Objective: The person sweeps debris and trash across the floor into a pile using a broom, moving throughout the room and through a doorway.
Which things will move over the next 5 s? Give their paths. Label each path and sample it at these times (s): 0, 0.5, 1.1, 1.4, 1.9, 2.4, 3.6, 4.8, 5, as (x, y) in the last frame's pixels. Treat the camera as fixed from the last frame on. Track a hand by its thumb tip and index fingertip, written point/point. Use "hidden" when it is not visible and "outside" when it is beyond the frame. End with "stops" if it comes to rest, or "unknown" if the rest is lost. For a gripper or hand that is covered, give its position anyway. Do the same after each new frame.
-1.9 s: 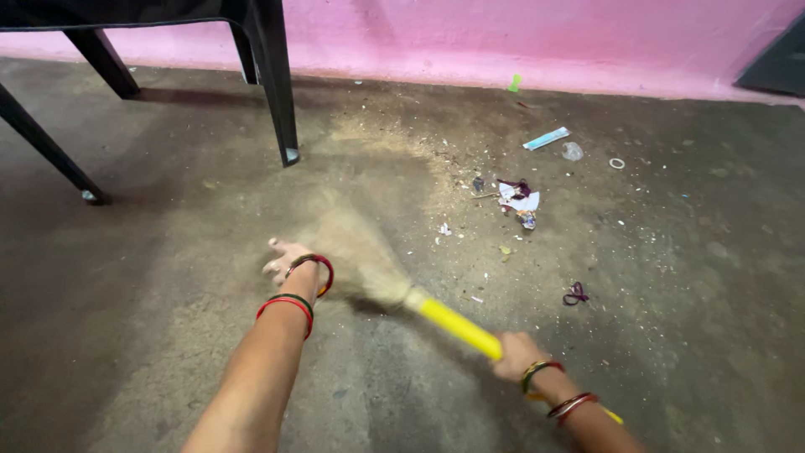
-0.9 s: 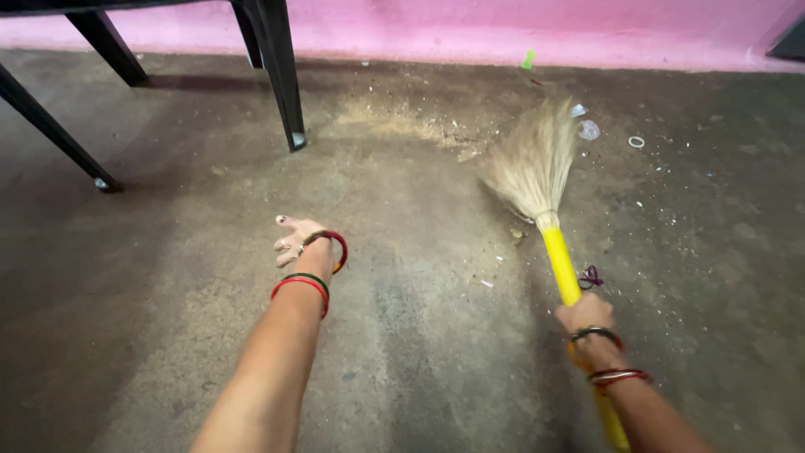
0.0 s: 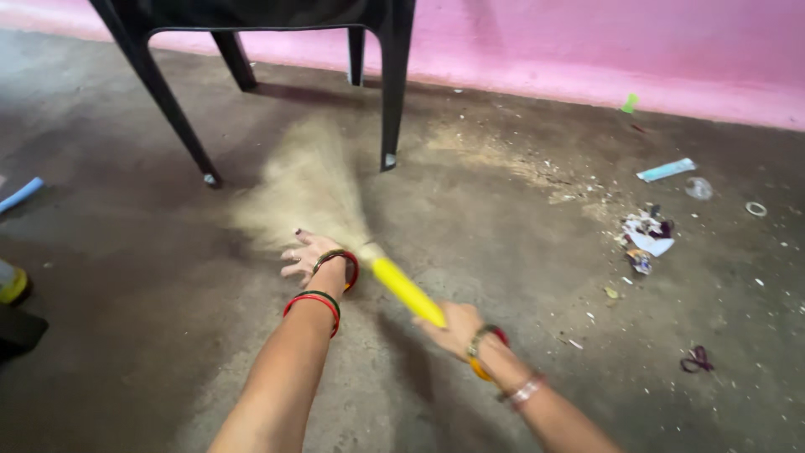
grass broom with yellow handle: (381, 267) (351, 252) (503, 248) (497, 277) (520, 316) (495, 347) (447, 271) (434, 192) (421, 193)
crumpled blue and white wrapper: (639, 260) (639, 260) (639, 260) (639, 260) (639, 260) (538, 186) (611, 207) stops
left hand: (297, 235)/(284, 260) (300, 225)/(291, 246) (330, 218)/(326, 238) (338, 216)/(332, 238) (323, 216)/(314, 244) (272, 216)/(262, 250) (347, 199)/(343, 225) (326, 204)/(333, 232) (297, 170)/(303, 203)
right hand: (416, 320)/(434, 315) (376, 296)/(392, 299) (511, 316)/(524, 318) (512, 332)/(530, 329) (556, 367)/(577, 350) (550, 403)/(549, 385) (487, 319)/(501, 302) (450, 220)/(457, 211) (434, 228)/(442, 221)

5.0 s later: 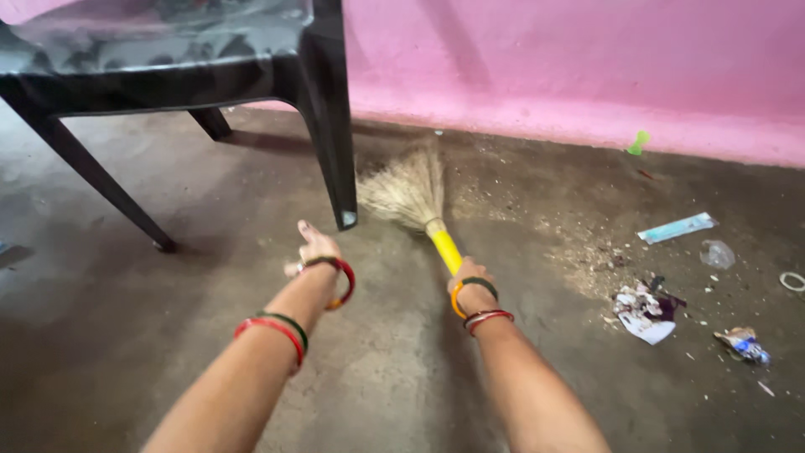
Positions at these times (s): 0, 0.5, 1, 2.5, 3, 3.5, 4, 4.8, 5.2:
grass broom with yellow handle: (440, 238) (587, 232) (486, 226) (413, 189) (561, 185) (453, 198) (540, 209) (458, 285) (564, 276)
long light blue wrapper: (677, 228) (677, 228) (677, 228) (677, 228) (677, 228) (677, 228) (677, 228) (677, 228) (483, 169)
white paper scrap: (646, 322) (646, 322) (646, 322) (646, 322) (646, 322) (646, 322) (646, 322) (646, 322) (475, 249)
left hand: (298, 222)/(309, 255) (340, 207)/(350, 240) (366, 205)/(367, 230) (357, 193)/(361, 190) (396, 188)/(397, 189) (405, 207)/(405, 214) (424, 204)/(429, 214) (387, 223)/(366, 236) (420, 243)/(398, 251)
right hand: (456, 278)/(466, 268) (554, 275)/(574, 274) (490, 260)/(500, 257) (423, 234)/(427, 234) (516, 238)/(535, 227) (465, 248)/(468, 243) (516, 288)/(523, 283) (473, 356)/(482, 346) (561, 342)/(577, 341)

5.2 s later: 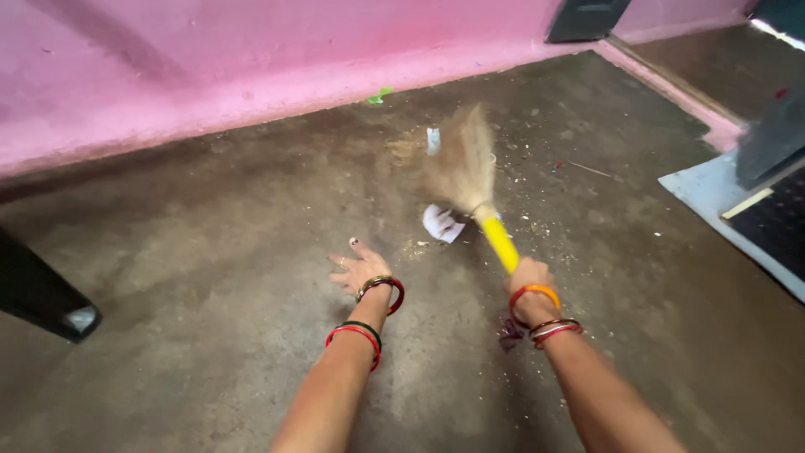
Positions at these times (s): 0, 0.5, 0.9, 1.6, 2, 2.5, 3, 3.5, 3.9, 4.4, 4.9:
grass broom with yellow handle: (492, 226) (435, 322) (468, 210) (454, 233) (512, 267) (518, 282) (477, 391) (522, 299) (601, 376) outside (675, 443)
long light blue wrapper: (433, 141) (474, 118) stops
white paper scrap: (441, 223) (574, 154) stops
purple hair tie: (509, 333) (509, 333) (509, 333) (509, 333) (509, 333) (509, 333) (509, 333) (537, 256) (570, 252) stops
left hand: (355, 240)/(328, 257) (291, 242)/(272, 271) (295, 214)/(273, 233) (347, 217)/(318, 227) (407, 214)/(377, 215) (364, 204)/(340, 204) (336, 201)/(311, 203) (346, 212)/(317, 223) (367, 219)/(339, 233) (397, 220)/(373, 233) (419, 218)/(398, 232)
right hand: (510, 281)/(519, 276) (490, 354)/(487, 337) (464, 267)/(477, 263) (478, 282)/(489, 274) (525, 323)/(542, 320) (528, 341)/(539, 330) (499, 417)/(521, 409) (536, 354)/(535, 358) (647, 429)/(654, 421) outside outside

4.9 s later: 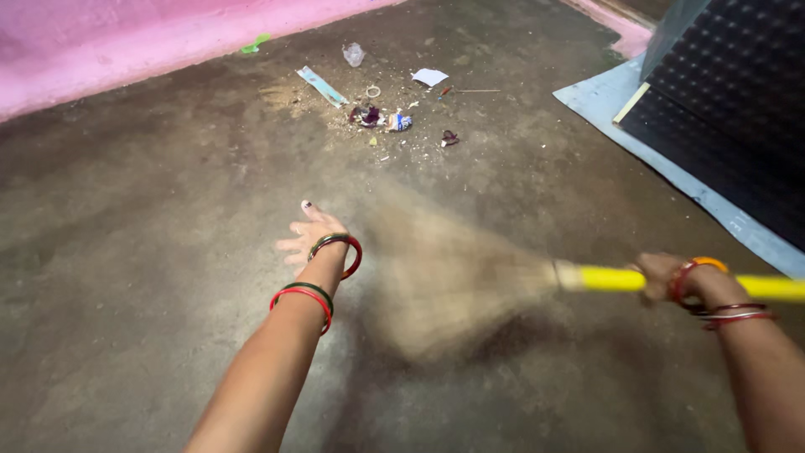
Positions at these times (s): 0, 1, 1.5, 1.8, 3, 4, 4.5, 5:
grass broom with yellow handle: (589, 278) (445, 211) (480, 194) (557, 197) (318, 253) (324, 263) (271, 186) (246, 195)
left hand: (304, 206)/(293, 230) (339, 205)/(342, 232) (370, 223)/(375, 239) (393, 232)/(398, 241) (142, 309)/(159, 325) (215, 290)/(223, 313) (159, 271)/(181, 278) (153, 271)/(170, 279)
right hand: (633, 290)/(630, 282) (418, 243)/(423, 249) (478, 234)/(485, 238) (534, 219)/(532, 226) (373, 294)/(372, 266) (372, 283)/(369, 259) (299, 236)/(307, 218) (274, 219)/(277, 219)

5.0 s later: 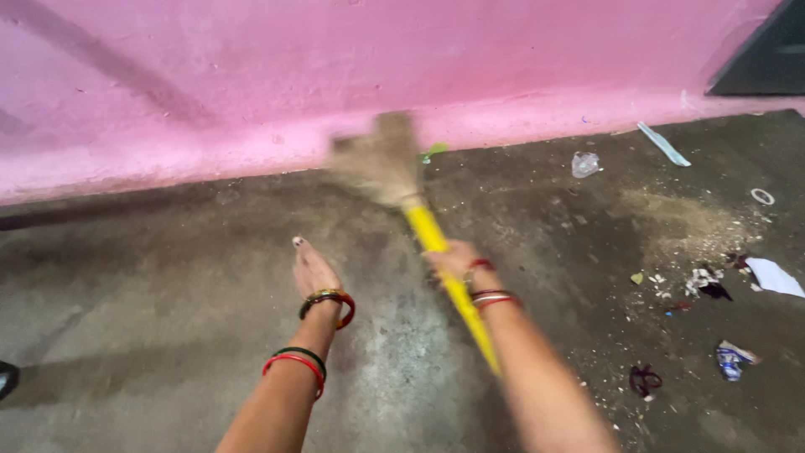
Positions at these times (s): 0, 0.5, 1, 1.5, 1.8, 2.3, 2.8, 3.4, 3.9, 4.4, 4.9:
grass broom with yellow handle: (419, 216) (479, 207) (545, 261) (313, 318) (347, 242) (577, 243) (514, 275) (579, 344) (608, 419) outside (571, 375)
clear plastic scrap: (585, 165) (702, 212) outside stops
green plastic scrap: (434, 152) (716, 120) hidden hidden hidden hidden hidden hidden hidden hidden hidden
left hand: (298, 242)/(310, 251) (311, 236)/(314, 242) (307, 230)/(314, 242) (272, 257)/(272, 282) (285, 261)/(290, 264) (333, 241)/(330, 238) (363, 253)/(345, 258) (361, 243)/(332, 249) (373, 242)/(342, 246) (354, 252)/(328, 263) (361, 261)/(333, 270)
right hand: (426, 255)/(430, 256) (467, 263)/(475, 257) (535, 294)/(543, 308) (337, 355)/(332, 316) (364, 283)/(367, 265) (549, 298)/(568, 286) (524, 338)/(539, 328) (579, 415)/(605, 409) outside outside (566, 437)/(593, 440)

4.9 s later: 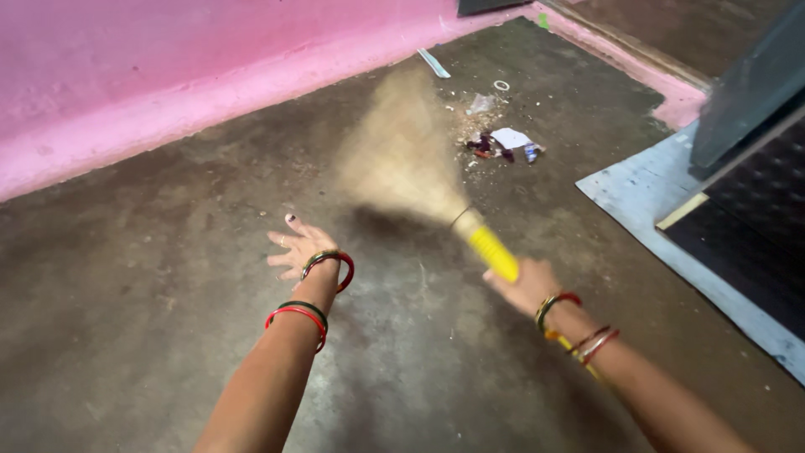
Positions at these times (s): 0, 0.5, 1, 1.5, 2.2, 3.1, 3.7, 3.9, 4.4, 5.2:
grass broom with yellow handle: (481, 238) (484, 222) (523, 284) (566, 247) (491, 236) (385, 199) (404, 168) (384, 165) (361, 172) (465, 166)
long light blue wrapper: (433, 63) (433, 63) (433, 63) (433, 63) (433, 63) (433, 63) (433, 63) (455, 69) (546, 106) (546, 106)
left hand: (290, 217)/(269, 237) (294, 225)/(274, 240) (346, 196)/(338, 214) (383, 184)/(371, 204) (354, 168)/(360, 194) (289, 196)/(300, 206) (220, 234)/(224, 253) (210, 219)/(219, 241) (226, 159)/(240, 181) (333, 137)/(325, 165)
right hand: (490, 279)/(509, 275) (492, 252)/(507, 250) (554, 322)/(563, 311) (583, 291)/(597, 284) (521, 267)/(529, 257) (390, 237)/(407, 229) (399, 189)/(412, 195) (373, 193)/(390, 191) (361, 196)/(367, 200) (460, 195)/(474, 195)

